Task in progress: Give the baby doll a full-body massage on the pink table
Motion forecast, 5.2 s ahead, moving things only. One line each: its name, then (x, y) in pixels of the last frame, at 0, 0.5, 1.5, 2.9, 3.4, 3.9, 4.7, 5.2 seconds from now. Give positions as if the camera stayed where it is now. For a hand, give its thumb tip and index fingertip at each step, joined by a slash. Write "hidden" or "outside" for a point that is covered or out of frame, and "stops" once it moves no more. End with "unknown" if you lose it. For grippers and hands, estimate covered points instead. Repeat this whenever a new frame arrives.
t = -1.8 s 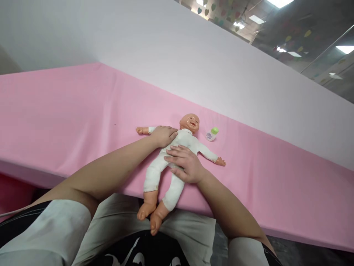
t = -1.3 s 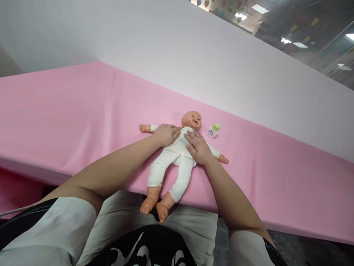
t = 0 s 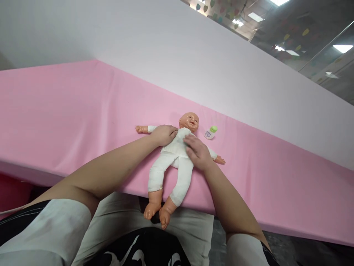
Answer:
left hand: (177, 132)/(179, 133) (178, 133)/(180, 131) (186, 145)/(189, 135) (155, 127)/(152, 122) (149, 124)/(149, 117) (150, 119)/(151, 116) (151, 118)/(149, 119) (152, 121)/(151, 118)
right hand: (187, 148)/(182, 140) (179, 152)/(177, 139) (197, 141)/(196, 142) (216, 149)/(219, 146) (215, 153)/(220, 145) (220, 148)/(220, 146) (220, 145)/(220, 146) (218, 149)/(217, 146)

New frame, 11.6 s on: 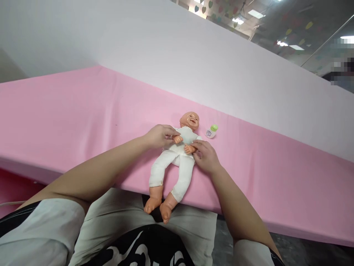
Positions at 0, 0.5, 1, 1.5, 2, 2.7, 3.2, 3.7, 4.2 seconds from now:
left hand: (177, 141)/(180, 136) (167, 127)/(167, 121) (160, 120)/(156, 120) (172, 135)/(174, 129) (172, 133)/(173, 127) (159, 121)/(156, 121) (173, 138)/(177, 135) (164, 124)/(161, 121) (159, 122)/(156, 121)
right hand: (195, 151)/(191, 144) (210, 142)/(218, 132) (215, 141)/(221, 139) (202, 147)/(202, 138) (211, 142)/(218, 132) (217, 141)/(224, 139) (195, 150)/(191, 144) (216, 141)/(227, 133) (217, 143)/(226, 140)

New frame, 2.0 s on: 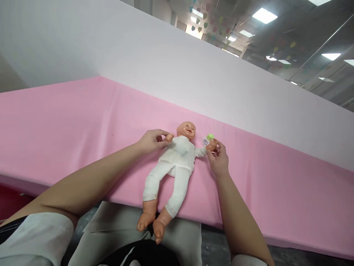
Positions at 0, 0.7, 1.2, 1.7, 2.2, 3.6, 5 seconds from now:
left hand: (168, 143)/(170, 137) (157, 131)/(153, 130) (170, 148)/(174, 144) (161, 133)/(158, 131) (156, 132)/(153, 130) (155, 132)/(152, 132) (156, 131)/(152, 129)
right hand: (207, 151)/(214, 141) (214, 150)/(221, 148) (191, 160)/(187, 154) (212, 150)/(223, 143) (213, 152)/(223, 149) (212, 154)/(219, 150) (212, 153)/(219, 150)

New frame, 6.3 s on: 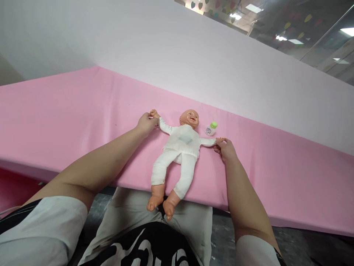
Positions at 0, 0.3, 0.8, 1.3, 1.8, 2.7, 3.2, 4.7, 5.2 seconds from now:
baby doll in white outfit: (182, 147) (182, 147) (181, 147) (182, 147) (185, 148) (188, 148) stops
left hand: (161, 119)/(156, 116) (166, 123)/(163, 116) (176, 139)/(180, 135) (158, 121)/(151, 109) (171, 145)/(177, 131) (181, 159)/(194, 151) (179, 145)/(186, 137) (178, 145)/(179, 143) (179, 157)/(182, 154)
right hand: (216, 139)/(222, 136) (212, 138)/(220, 131) (196, 148)/(192, 144) (217, 137)/(228, 134) (218, 138)/(228, 135) (200, 140)/(196, 132) (200, 139)/(202, 130) (213, 134)/(219, 129) (217, 138)/(224, 136)

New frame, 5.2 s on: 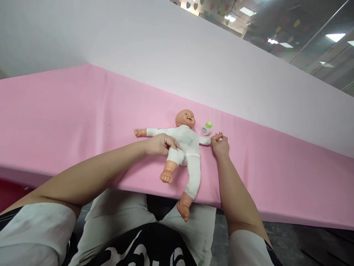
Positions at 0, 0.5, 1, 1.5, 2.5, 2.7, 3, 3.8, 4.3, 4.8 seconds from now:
left hand: (174, 157)/(177, 154) (172, 140)/(173, 141) (176, 162)/(180, 161) (175, 145)/(179, 145) (180, 161)/(180, 162) (180, 160)/(181, 160) (173, 140)/(172, 143) (175, 147)/(174, 149) (178, 155)/(177, 156) unknown
right hand: (212, 137)/(219, 135) (192, 139)/(190, 134) (215, 134)/(224, 130) (209, 135)/(217, 130) (215, 136)/(221, 133) (213, 138)/(219, 133) (205, 134)/(210, 130) (214, 135)/(219, 133) (211, 134)/(218, 131) (196, 140)/(195, 131)

